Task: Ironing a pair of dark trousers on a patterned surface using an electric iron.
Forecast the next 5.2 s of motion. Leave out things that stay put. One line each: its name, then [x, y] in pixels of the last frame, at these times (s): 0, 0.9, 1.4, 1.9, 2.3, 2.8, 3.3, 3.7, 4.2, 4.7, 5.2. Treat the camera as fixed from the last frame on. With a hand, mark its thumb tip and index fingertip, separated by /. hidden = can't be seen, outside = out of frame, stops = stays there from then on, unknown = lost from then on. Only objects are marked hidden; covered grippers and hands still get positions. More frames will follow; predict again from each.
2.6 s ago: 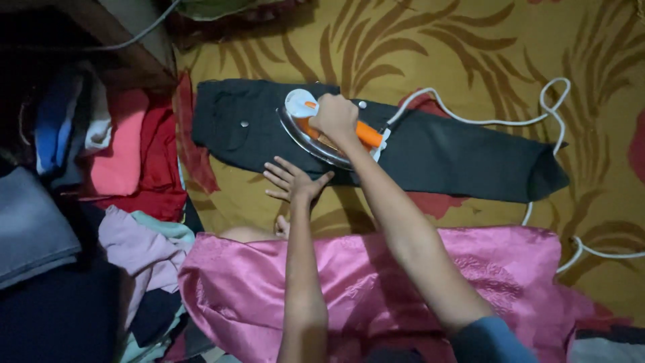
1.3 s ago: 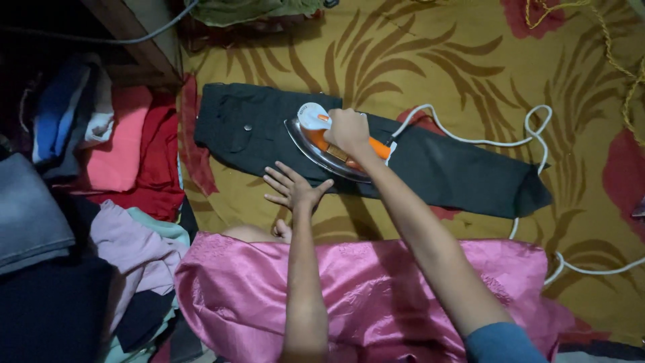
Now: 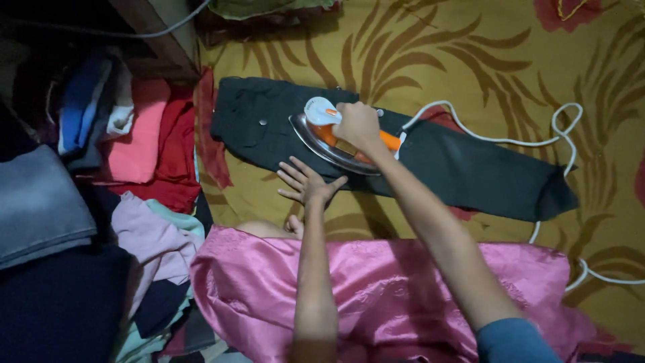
right hand: [341, 123]/[339, 112] [345, 138]/[339, 128] [347, 129]/[347, 120] [347, 141]/[344, 130] [350, 148]/[345, 135] [344, 136]/[341, 125] [342, 138]/[342, 126] [337, 127]/[338, 117] [335, 129]/[339, 120] [328, 130]/[328, 119] [351, 140]/[350, 129]

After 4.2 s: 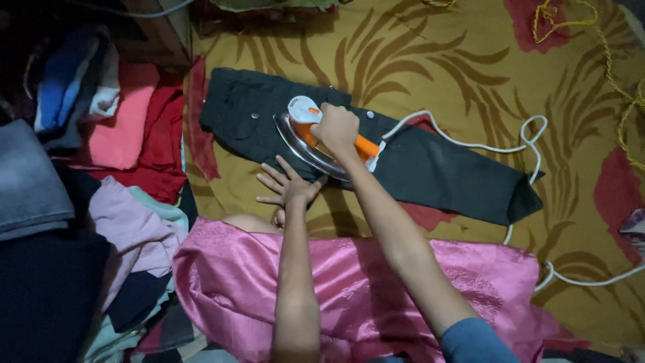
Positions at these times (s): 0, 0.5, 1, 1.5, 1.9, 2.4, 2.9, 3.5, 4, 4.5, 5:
orange and white electric iron: [326, 140] [322, 139] [337, 141] [332, 137] [326, 135] [361, 124] [358, 127] [355, 125] [352, 123] [344, 93] [346, 104]
left hand: [329, 178]/[274, 156] [327, 178]/[274, 157] [332, 180]/[274, 157] [318, 169]/[273, 156] [321, 171]/[277, 157] [325, 168]/[283, 150] [324, 167]/[282, 150] [326, 168]/[283, 150] [325, 170]/[282, 152] stops
right hand: [322, 126]/[327, 118] [315, 127]/[316, 116] [337, 138]/[336, 128] [331, 127]/[329, 117] [325, 120]/[325, 107] [368, 104]/[373, 100] [357, 107]/[360, 92] [363, 103]/[366, 89] [354, 100]/[356, 90] [341, 74]/[339, 62] [346, 92]/[347, 82]

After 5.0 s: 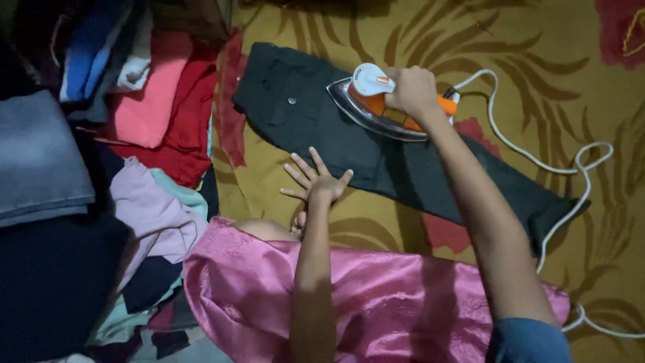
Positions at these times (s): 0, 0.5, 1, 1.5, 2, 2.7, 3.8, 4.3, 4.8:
orange and white electric iron: [388, 105] [376, 104] [371, 112] [355, 117] [372, 132] [394, 142] [360, 124] [367, 143] [364, 135]
right hand: [390, 93]/[394, 82] [378, 88]/[378, 76] [384, 98]/[382, 86] [362, 104]/[360, 92] [376, 122]/[370, 109] [407, 136]/[406, 123] [363, 111]/[362, 95] [371, 125]/[370, 110] [368, 113]/[371, 105]

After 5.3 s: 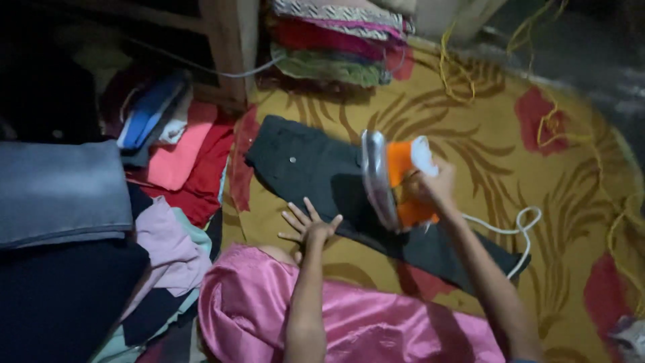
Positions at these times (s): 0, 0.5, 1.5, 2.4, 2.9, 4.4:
orange and white electric iron: [399, 182] [434, 109] [459, 157] stops
dark trousers: [378, 224] [378, 224] [378, 224] [391, 205] [388, 206] [409, 225]
left hand: [344, 221]/[305, 201] [346, 217]/[306, 195] [339, 215]/[299, 198] [275, 181]/[266, 171] [281, 181]/[266, 176] [344, 266]/[342, 217]
right hand: [421, 170]/[420, 171] [446, 128]/[450, 124] [423, 186]/[440, 188] [313, 170]/[315, 161] [333, 183]/[326, 176] [353, 207]/[352, 187]

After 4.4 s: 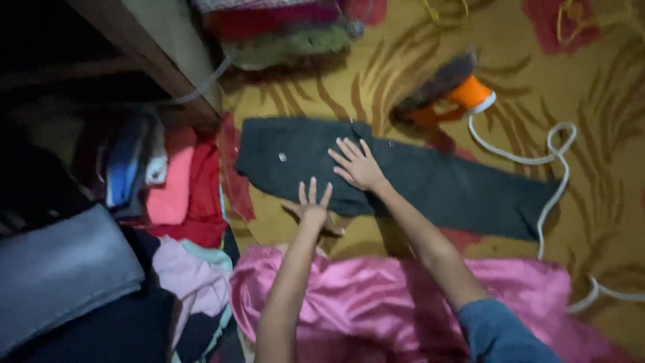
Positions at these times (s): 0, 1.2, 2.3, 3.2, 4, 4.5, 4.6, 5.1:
dark trousers: [398, 179] [365, 188] stops
white power cord: [557, 154] [557, 154] [583, 164] [585, 163] [582, 142] [578, 160] [583, 160] [583, 156]
left hand: [344, 241]/[330, 191] [360, 192]/[350, 172] [472, 224]/[469, 197] [480, 222]/[468, 199] [483, 219]/[475, 188] [488, 219]/[478, 185] stops
right hand: [336, 179]/[329, 158] [523, 193]/[539, 177] [605, 253]/[605, 258] outside [551, 207]/[564, 192] outside/[635, 202] [607, 191]/[599, 196] [579, 205]/[603, 194]

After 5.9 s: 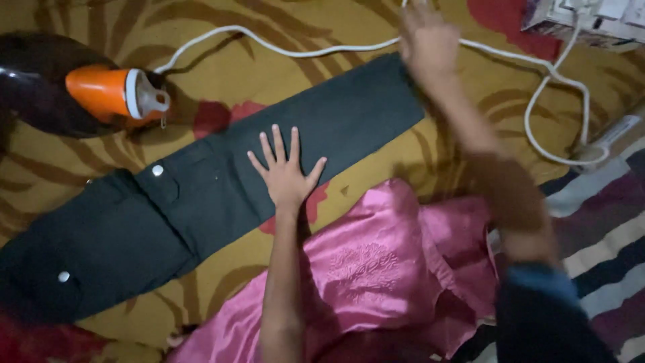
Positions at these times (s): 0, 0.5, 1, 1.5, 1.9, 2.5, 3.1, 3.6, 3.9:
white power cord: [403, 38] [417, 39] stops
left hand: [323, 164]/[293, 133] [323, 163]/[293, 133] [330, 168]/[298, 135] [232, 200]/[207, 179] [211, 221]/[190, 202] [207, 204]/[185, 195] [222, 184]/[198, 164] [215, 185]/[197, 164] [219, 182]/[197, 161]
right hand: [407, 38]/[408, 12] [363, 124]/[367, 94] [331, 132]/[328, 101] [258, 202]/[245, 175] [262, 164]/[273, 131] [330, 110]/[349, 81] [362, 90]/[374, 60] [288, 137]/[291, 97] [291, 117]/[297, 81]

